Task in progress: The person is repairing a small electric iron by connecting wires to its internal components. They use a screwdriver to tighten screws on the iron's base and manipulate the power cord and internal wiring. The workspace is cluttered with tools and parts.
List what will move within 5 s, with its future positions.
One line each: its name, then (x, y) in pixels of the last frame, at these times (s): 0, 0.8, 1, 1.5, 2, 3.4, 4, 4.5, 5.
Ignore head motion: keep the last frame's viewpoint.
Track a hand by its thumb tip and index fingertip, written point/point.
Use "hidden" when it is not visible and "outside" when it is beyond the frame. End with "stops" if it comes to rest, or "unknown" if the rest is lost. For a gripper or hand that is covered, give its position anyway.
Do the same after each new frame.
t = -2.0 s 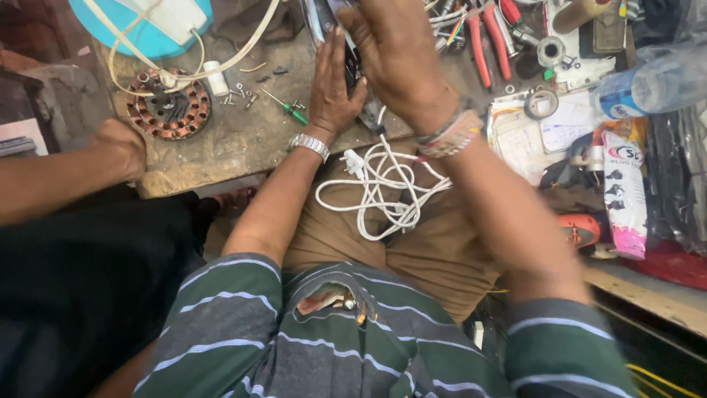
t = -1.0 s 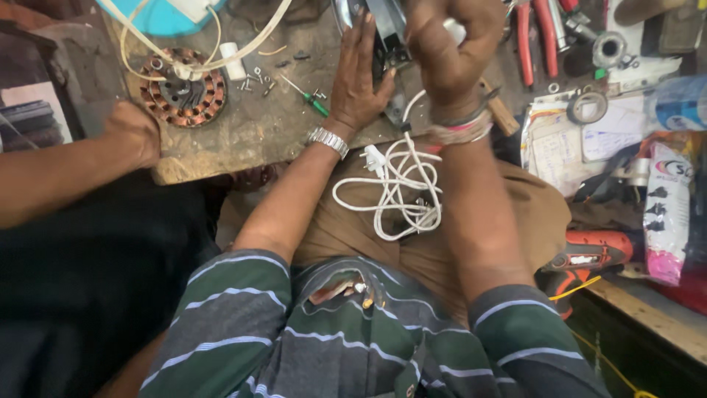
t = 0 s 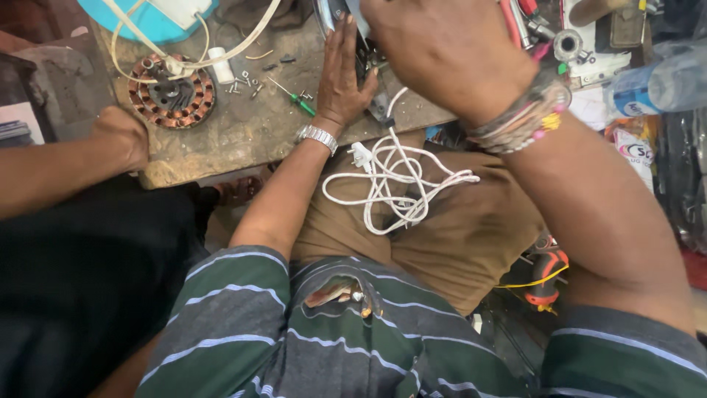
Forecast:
orange-handled screwdriver: hidden hidden hidden hidden hidden (627, 28) (545, 45) (506, 52) (506, 52)
left hand: (372, 71)/(349, 20) (374, 71)/(350, 20) (374, 72)/(349, 22) (373, 71)/(348, 19) (374, 71)/(349, 19) (368, 76)/(343, 25) (370, 82)/(344, 31) stops
right hand: (371, 33)/(382, 13) (375, 21)/(380, 1) (382, 25)/(380, 1) (366, 47)/outside (385, 16)/outside (608, 52)/(660, 17) (470, 72)/(479, 52) (385, 77)/(375, 68) (381, 83)/(383, 76)

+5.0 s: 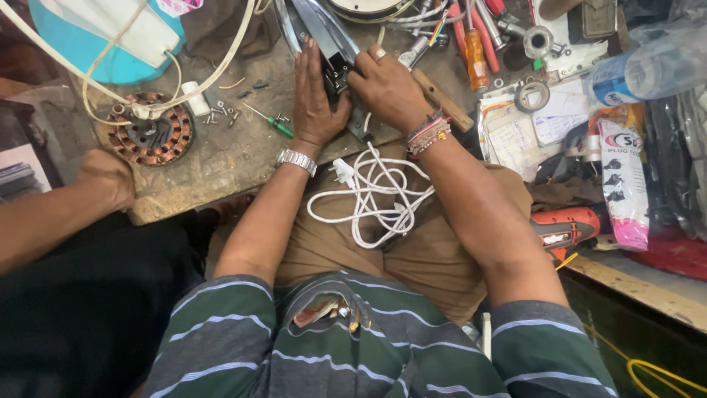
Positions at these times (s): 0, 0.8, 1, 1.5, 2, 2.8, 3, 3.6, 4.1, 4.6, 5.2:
white power cord with plug: (373, 197) (373, 197) (392, 197) (388, 198) (384, 197) (380, 197) (380, 197) (382, 197) (373, 202) (380, 197) (377, 197)
left hand: (346, 91)/(312, 45) (389, 98)/(379, 66) (445, 59)/(433, 24) (426, 55)/(423, 50) (394, 54)/(405, 54) (384, 61)/(389, 58) (376, 56)/(384, 54) (377, 58)/(382, 56) (356, 79)/(362, 81) (355, 84)/(351, 86) (365, 86)/(361, 87)
right hand: (356, 90)/(357, 82) outside/(495, 20) outside/(495, 12) (467, 7)/(465, 7) (433, 45)/(436, 32) (427, 50)/(429, 37) (420, 67)/(421, 52) (412, 64)/(416, 51) (369, 132)/(365, 123) (397, 79)/(398, 68) (382, 82)/(379, 72)

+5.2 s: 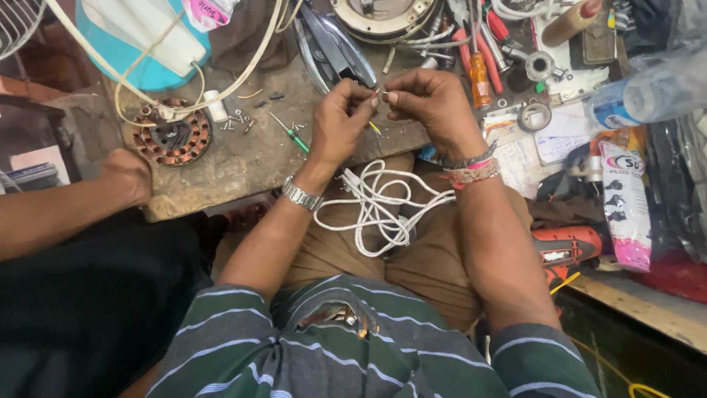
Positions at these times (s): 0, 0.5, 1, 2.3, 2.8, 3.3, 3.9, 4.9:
test lead connector with yellow tape: hidden hidden hidden hidden hidden hidden (324, 15) (353, 41)
right hand: (391, 96)/(388, 87) (393, 97)/(391, 89) (395, 94)/(394, 87) (393, 93)/(391, 86) (388, 99)/(386, 91) (394, 95)/(391, 87) (396, 95)/(394, 87) (402, 91)/(397, 70)

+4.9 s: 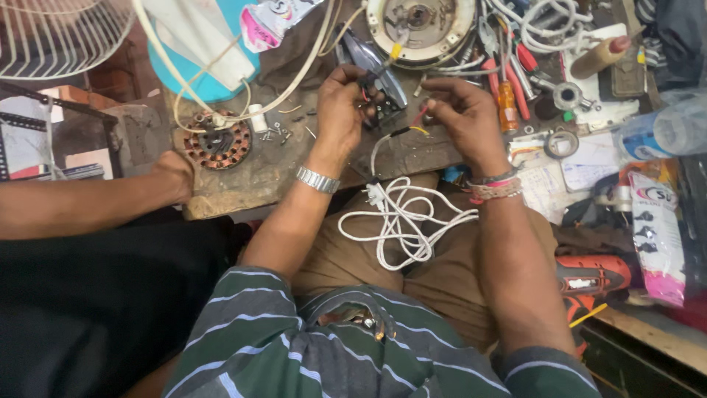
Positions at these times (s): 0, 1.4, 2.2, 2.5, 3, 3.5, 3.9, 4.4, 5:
test lead connector with yellow tape: (388, 61) (424, 72) (411, 51) (422, 53) (426, 60) (433, 61) (422, 58) (422, 59) (427, 63)
left hand: (360, 87)/(363, 74) (399, 102)/(398, 91) (400, 76)/(396, 74) (408, 77)/(401, 75) (412, 84)/(406, 79) (417, 81)/(411, 78) (405, 74)/(400, 71) (406, 74)/(400, 70) (414, 79)/(408, 75)
right hand: (431, 105)/(427, 85) (441, 91)/(434, 81) (423, 88)/(422, 80) (421, 85)/(421, 80) (430, 93)/(427, 90) (432, 85)/(433, 80) (429, 85)/(424, 83) (423, 92)/(421, 81) (424, 94)/(422, 82)

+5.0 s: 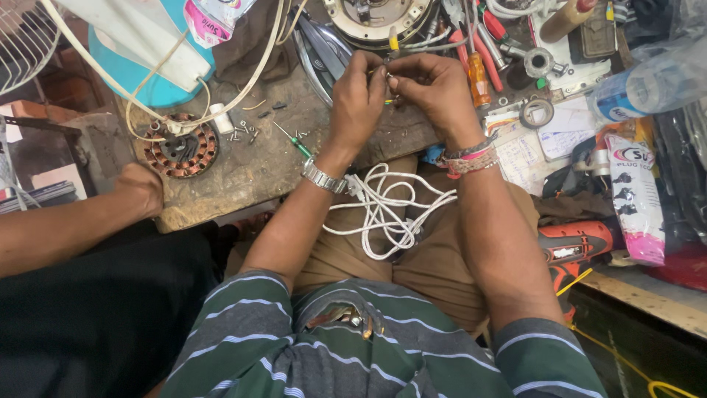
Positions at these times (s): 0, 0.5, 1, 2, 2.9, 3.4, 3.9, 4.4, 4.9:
test lead connector with yellow tape: (393, 48) (394, 48) (380, 49) (375, 44) (384, 56) (373, 63) (378, 55) (362, 57) (411, 46)
left hand: (382, 67)/(376, 62) (384, 67)/(378, 63) (371, 67)/(366, 62) (369, 63)/(363, 59) (380, 77)/(383, 63) (381, 93)/(377, 84) (379, 95)/(383, 83) (361, 74)/(363, 71) (372, 93)/(387, 88)
right hand: (394, 81)/(391, 68) (401, 71)/(400, 62) (389, 95)/(388, 89) (390, 83)/(390, 75) (392, 80)/(392, 74) (391, 81)/(392, 75) (395, 81)/(394, 77) (388, 117)/(390, 120) (413, 59)/(398, 60)

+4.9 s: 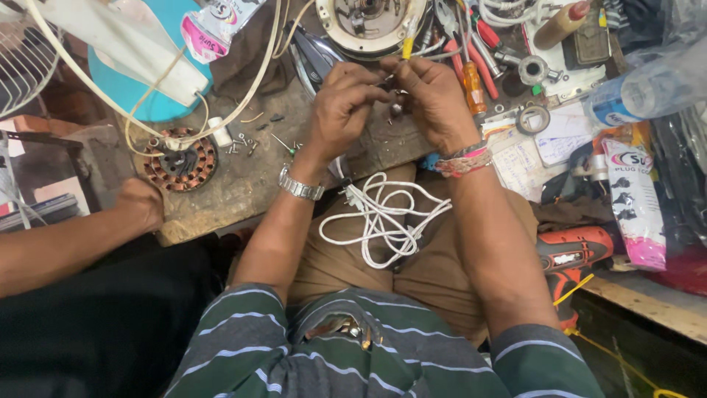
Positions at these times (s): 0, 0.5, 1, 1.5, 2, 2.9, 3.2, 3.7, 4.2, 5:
test lead connector with yellow tape: (405, 53) (411, 62) (423, 64) (417, 57) (428, 54) (402, 75) (405, 59) (414, 76) (426, 75) (423, 59)
left hand: (367, 100)/(382, 95) (395, 92)/(389, 77) (399, 94)/(413, 103) (392, 87)/(405, 85) (405, 96)/(409, 93) (375, 78)/(370, 68) (378, 86)/(374, 75) (404, 96)/(403, 85) (401, 99)/(411, 116) (408, 91)/(408, 110)
right hand: (407, 65)/(393, 66) (414, 60)/(401, 58) (435, 54)/(425, 52) (403, 77)/(389, 75) (427, 63)/(413, 69) (403, 94)/(397, 94) (421, 77)/(420, 65) (426, 62)/(418, 67) (442, 59)/(430, 60) (421, 69)/(404, 74)

